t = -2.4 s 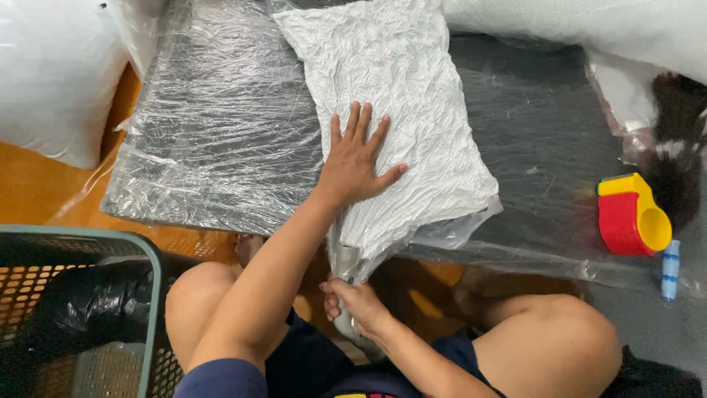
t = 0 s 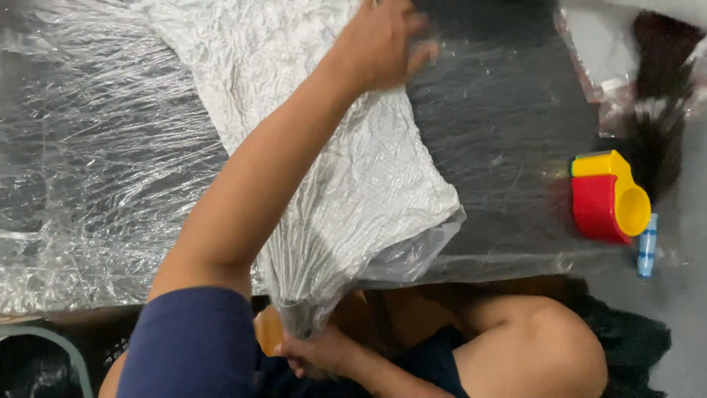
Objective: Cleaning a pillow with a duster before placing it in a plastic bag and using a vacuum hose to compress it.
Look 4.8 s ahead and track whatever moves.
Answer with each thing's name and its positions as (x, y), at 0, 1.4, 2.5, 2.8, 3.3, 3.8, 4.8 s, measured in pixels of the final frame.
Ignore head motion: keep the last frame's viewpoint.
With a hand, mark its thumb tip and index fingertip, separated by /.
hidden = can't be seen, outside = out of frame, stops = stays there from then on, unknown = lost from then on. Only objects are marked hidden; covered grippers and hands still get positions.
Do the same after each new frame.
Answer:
white pillow in clear plastic bag: (326, 144) (339, 152) (350, 156) (349, 154) (347, 153) stops
gray vacuum hose with nozzle: (298, 337) (309, 327) stops
right hand: (282, 350)/(290, 352) (292, 317)/(287, 332) (297, 330)/(290, 327) (297, 330)/(289, 329) (295, 329)/(289, 331) (295, 329)/(289, 325) (296, 328)/(288, 330)

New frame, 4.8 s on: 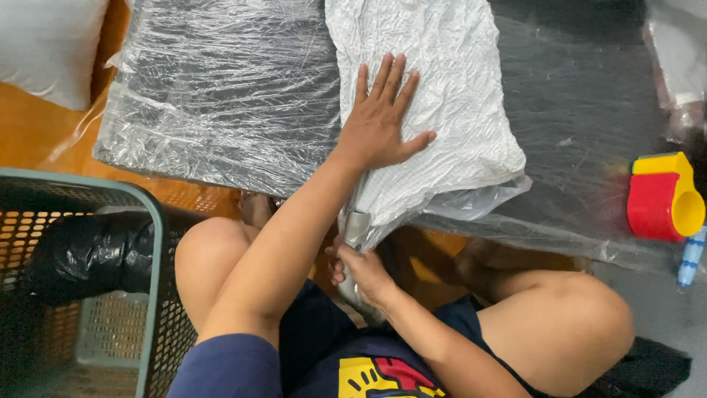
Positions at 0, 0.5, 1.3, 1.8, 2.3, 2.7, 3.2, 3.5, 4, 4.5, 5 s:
white pillow in clear plastic bag: (425, 99) (424, 99) (425, 97) (420, 86) (417, 77) (418, 75) (418, 70) stops
left hand: (432, 133)/(414, 68) (432, 132)/(414, 67) (430, 132)/(413, 68) (429, 130)/(411, 66) (432, 130)/(413, 72) (433, 130)/(414, 70) (430, 129)/(412, 66) (430, 129)/(411, 65) (430, 127)/(412, 64) (431, 127)/(413, 64) (436, 132)/(433, 71)

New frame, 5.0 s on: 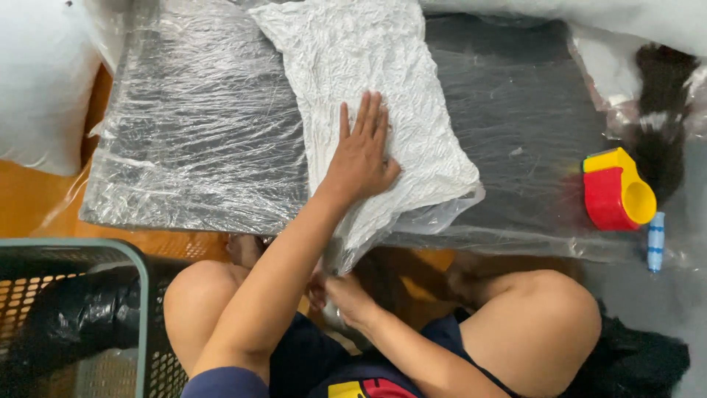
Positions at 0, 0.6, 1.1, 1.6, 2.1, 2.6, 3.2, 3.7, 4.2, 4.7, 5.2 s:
white pillow in clear plastic bag: (370, 111) (362, 105) (366, 104) (372, 107) (370, 111) (369, 113) (372, 123) (371, 127) (366, 122) (368, 132) (368, 137)
gray vacuum hose with nozzle: (331, 293) (332, 313) (336, 317) (327, 296) (325, 285) (326, 282) (319, 282) (322, 287) (323, 288) (322, 285) (320, 277)
left hand: (396, 163)/(386, 110) (477, 190)/(461, 173) (493, 162)/(466, 178) (436, 146)/(410, 96) (409, 141)/(379, 94) (342, 118)/(308, 133) (328, 131)/(303, 125) (344, 271)/(311, 261) (335, 260)/(314, 264) (331, 258)/(315, 260) (332, 261)/(305, 249)
right hand: (311, 277)/(309, 285) (316, 273)/(317, 285) (314, 276)/(314, 287) (311, 277)/(310, 290) (309, 270)/(311, 281) (304, 272)/(316, 287) (302, 270)/(304, 276) (295, 272)/(304, 274) (289, 289)/(298, 268) (329, 301)/(341, 275) (308, 248)/(298, 251)

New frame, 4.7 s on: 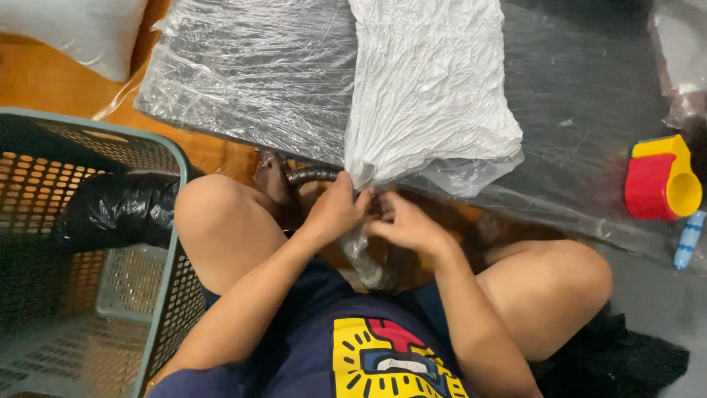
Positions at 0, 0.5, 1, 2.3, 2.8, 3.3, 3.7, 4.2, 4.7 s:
white pillow in clear plastic bag: (431, 72) (432, 74) (439, 78) (436, 57) (430, 45) (426, 39) (418, 38) (429, 39) (428, 39)
gray vacuum hose with nozzle: (356, 219) (357, 208) (354, 210) (355, 202) (353, 204) (355, 221) (335, 244) (327, 210) (399, 190)
left hand: (370, 193)/(353, 195) (372, 194)/(347, 181) (374, 219)/(362, 217) (357, 217)/(364, 226) (360, 224)/(364, 235) (359, 242)/(361, 248) (341, 273)/(347, 251) (333, 214)/(342, 224) (418, 186)/(416, 189)
right hand: (362, 233)/(374, 216) (352, 176)/(340, 181) (345, 183)/(339, 181) (345, 145)/(349, 157) (348, 130)/(347, 149) (353, 111)/(359, 132) (366, 88)/(378, 128) (377, 161)/(382, 163) (383, 167)/(389, 171)

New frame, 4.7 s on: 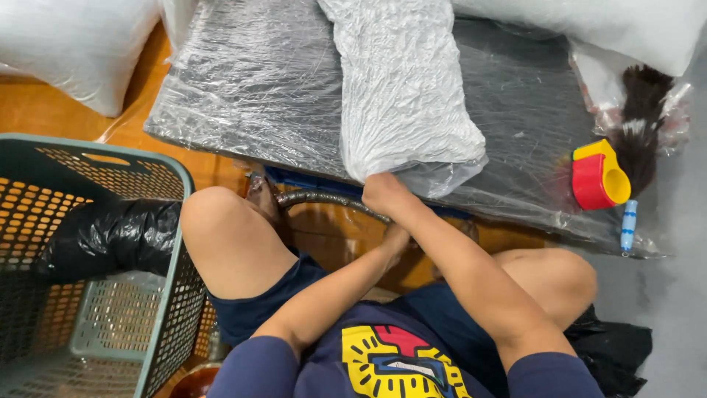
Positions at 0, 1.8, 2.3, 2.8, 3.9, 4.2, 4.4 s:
white pillow in clear plastic bag: (402, 86) hidden (409, 126) (398, 110) (384, 54) (383, 40) (408, 72)
gray vacuum hose with nozzle: (381, 216) (455, 227) stops
left hand: (399, 209)/(397, 213) outside outside (199, 394)/outside (385, 6)/outside (465, 70)/(430, 15) (474, 114)/(451, 86)

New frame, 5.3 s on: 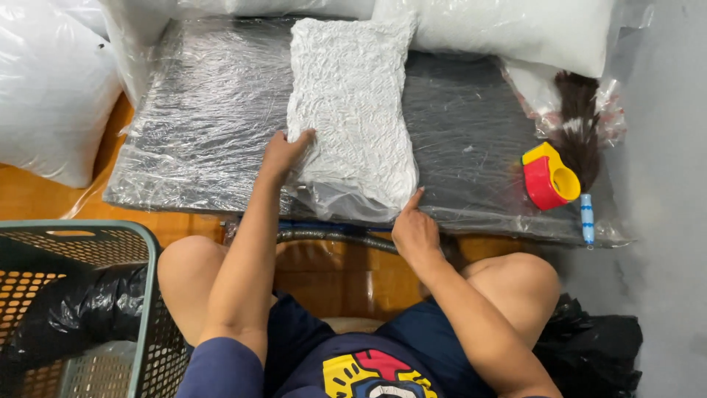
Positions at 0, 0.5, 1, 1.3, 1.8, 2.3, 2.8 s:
white pillow in clear plastic bag: (351, 113) (359, 85) (326, 119) (349, 102) (366, 121) stops
left hand: (322, 133)/(297, 144) (442, 131)/(416, 106) (320, 149)/(297, 160) (332, 120)/(305, 103) (341, 206)/(344, 212) (350, 222)/(354, 220) (364, 224)/(363, 217)
right hand: (408, 219)/(423, 191) (385, 202)/(381, 208) (366, 212)/(368, 223) (355, 202)/(356, 216) (345, 217)/(349, 222) (344, 236)/(358, 225) (360, 240)/(368, 237)

